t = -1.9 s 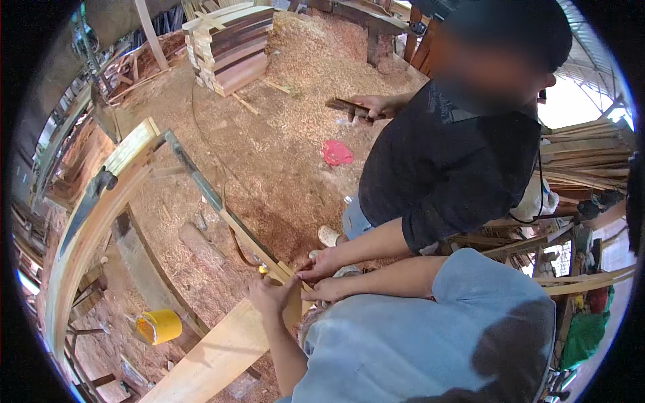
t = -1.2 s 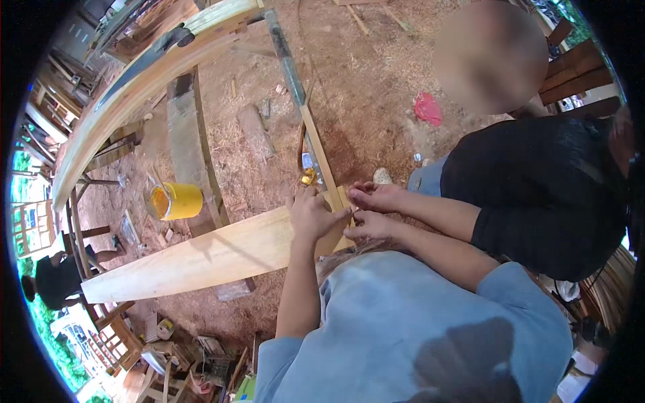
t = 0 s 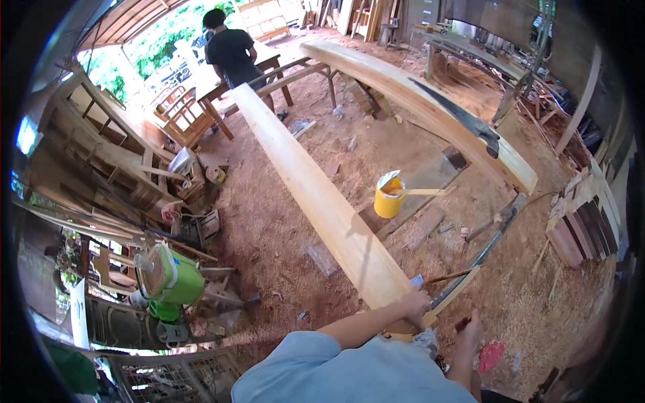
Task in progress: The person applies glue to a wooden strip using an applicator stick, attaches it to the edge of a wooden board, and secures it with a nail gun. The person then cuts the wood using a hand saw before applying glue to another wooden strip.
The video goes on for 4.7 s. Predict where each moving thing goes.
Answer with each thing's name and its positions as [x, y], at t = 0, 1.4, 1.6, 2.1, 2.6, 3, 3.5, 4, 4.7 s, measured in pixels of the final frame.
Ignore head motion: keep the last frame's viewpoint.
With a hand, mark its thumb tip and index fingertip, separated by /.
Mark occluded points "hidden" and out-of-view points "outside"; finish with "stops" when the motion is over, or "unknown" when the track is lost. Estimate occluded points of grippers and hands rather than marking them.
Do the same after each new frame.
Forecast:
left hand: [419, 328]/[419, 312] [417, 325]/[419, 310] [417, 328]/[419, 310] [423, 327]/[424, 307] [419, 326]/[418, 310] [423, 324]/[411, 312] [415, 328]/[407, 312] [413, 330]/[405, 318] [419, 325]/[414, 317]
right hand: [477, 307]/[470, 314] [466, 258]/[465, 258] [471, 257]/[469, 257] [477, 286]/[472, 285] [427, 314]/[424, 319] [424, 314]/[421, 320] [418, 320]/[415, 330] [442, 331]/[439, 333] [412, 267]/[415, 266]

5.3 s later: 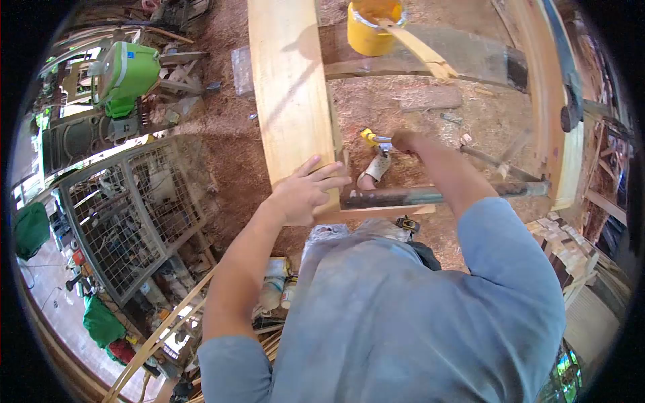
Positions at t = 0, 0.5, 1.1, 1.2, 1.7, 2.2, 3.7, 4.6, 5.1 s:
yellow nail gun: [373, 138] [426, 128] [506, 180] [518, 192] [512, 322] [417, 332] [335, 317] [279, 314] [271, 304]
orange air hose: [395, 141] [471, 157] [614, 217] [623, 242] hidden outside [377, 337] [315, 268] [334, 247]
short wooden strip: [331, 218] [323, 221] [317, 227] [318, 224] [314, 226] stops
left hand: [316, 212]/[317, 204] [315, 219]/[314, 204] [306, 222]/[306, 201] [307, 219]/[308, 195] [433, 269]/[455, 221] [411, 296]/[425, 283] [325, 332]/[333, 339] [307, 269]/[308, 260] [296, 204]/[301, 203]
right hand: [391, 142]/[398, 148] [492, 185]/[491, 182] [611, 276]/[617, 264] unknown

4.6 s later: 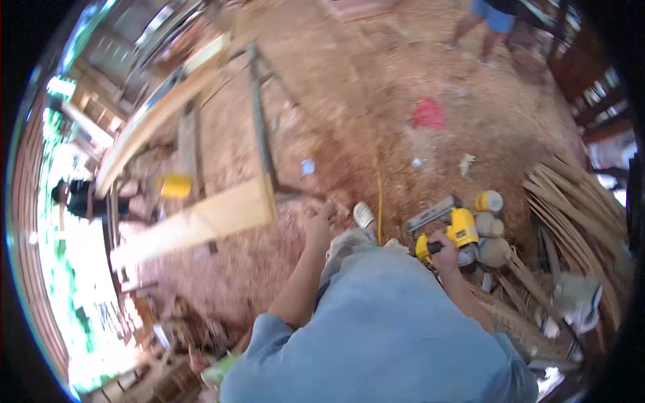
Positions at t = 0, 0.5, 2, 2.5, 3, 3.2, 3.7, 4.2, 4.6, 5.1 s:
yellow nail gun: [451, 230] [447, 244] [442, 248] [437, 257] [424, 262] [412, 264] [395, 238] [341, 229] [325, 238] [318, 247]
orange air hose: [380, 196] [355, 184] [375, 200] [382, 199] [367, 192] [355, 186] [314, 210] [309, 160] [320, 163] [293, 153]
left hand: [327, 198]/[327, 200] [272, 216]/[282, 215] [303, 181]/[298, 161] [366, 247]/[369, 235] [362, 239]/[360, 233] [335, 224]/[337, 219] [245, 160]/[244, 160] [232, 173]/[232, 170] [241, 167]/[239, 165] [253, 170]/[256, 172]
right hand: [435, 232]/[437, 234] [438, 238]/[437, 244] [430, 245]/[429, 248] [427, 251]/[429, 253] [414, 256]/[418, 255] [399, 256]/[404, 257] [371, 245]/[386, 237] [319, 237]/[332, 227] [307, 240]/[314, 234] [307, 239]/[310, 240]

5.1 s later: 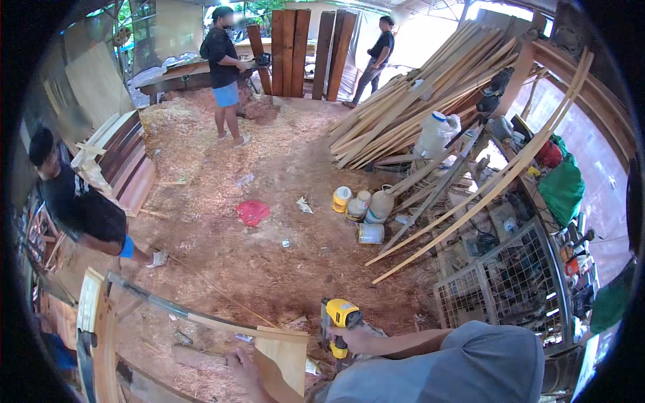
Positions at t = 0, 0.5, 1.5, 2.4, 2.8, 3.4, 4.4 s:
yellow nail gun: [340, 318] [327, 316] [319, 322] [317, 317] [317, 318] [319, 319] [313, 319]
orange air hose: [242, 305] [241, 307] [243, 306] [227, 303] [229, 300] hidden [243, 302]
left hand: [239, 347]/[240, 350] [254, 341]/[254, 350] [308, 344]/[299, 340] [310, 339]/[305, 340] [309, 343]/[304, 340] [312, 340]/[307, 337] [306, 352]/[299, 345]
right hand: [328, 327]/[330, 324] [315, 327]/[318, 324] [307, 330]/[309, 326] [307, 328]/[308, 324] [308, 333]/[309, 323] [312, 332]/[312, 325] [307, 335]/[309, 323]

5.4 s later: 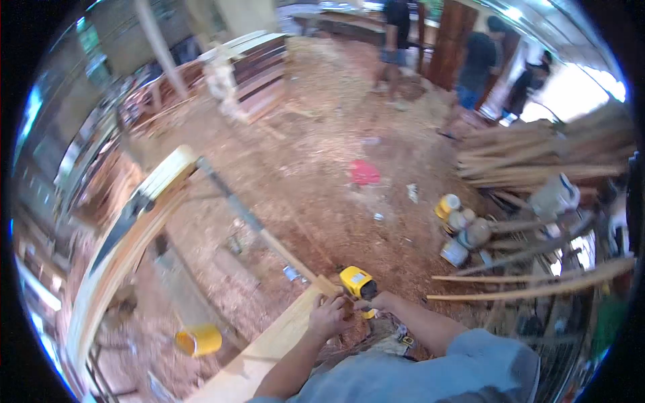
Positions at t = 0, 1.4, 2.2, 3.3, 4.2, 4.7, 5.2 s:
yellow nail gun: [357, 284] [351, 280] [352, 280] [354, 286] [384, 258] [414, 240] [424, 254]
orange air hose: hidden [289, 231] [298, 241] [309, 246] [338, 261] [350, 248] [371, 290]
left hand: [351, 316]/[349, 307] [351, 315]/[347, 311] [350, 314]/[347, 308] [335, 295]/[313, 299] [337, 294]/[314, 299] [339, 295]/[321, 293] [349, 307]/[347, 300]
right hand: [352, 309]/[353, 300] [355, 301]/[348, 293] [350, 300]/[349, 292] [350, 306]/[348, 297] [385, 277]/[383, 266] [418, 258]/[415, 247] [412, 273]/[414, 272]

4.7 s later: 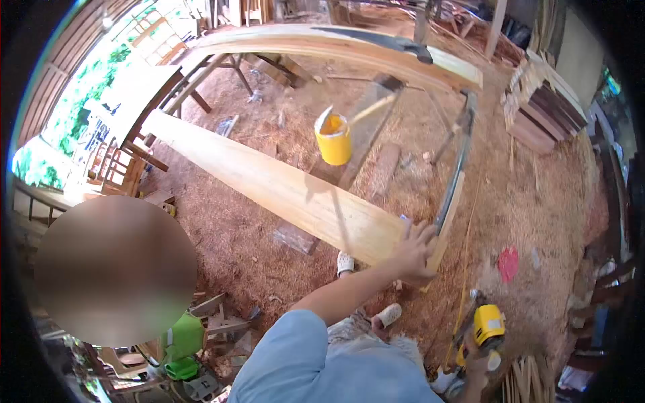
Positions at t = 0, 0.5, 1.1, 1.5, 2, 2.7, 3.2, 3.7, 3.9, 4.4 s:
yellow nail gun: [485, 326] [491, 336] [481, 346] [478, 347] [476, 348] [456, 321] [444, 309] [438, 305] [437, 305] [433, 303]
orange air hose: [466, 267] [448, 298] [467, 285] [464, 288] [465, 283] [474, 278] [461, 268] [458, 266] stops
left hand: [431, 269]/[426, 251] [417, 284]/[424, 280] [413, 283]/[412, 272] [414, 282]/[413, 271] [415, 282]/[411, 272] [415, 282]/[412, 276] [404, 277]/[422, 270] stops
right hand: [469, 337]/[477, 330] [471, 332]/[471, 334] [465, 342]/[466, 341] [460, 343]/[460, 346] [458, 343]/[460, 344] [444, 336]/[449, 318] [438, 323]/[443, 300] [434, 319]/[438, 295] stops

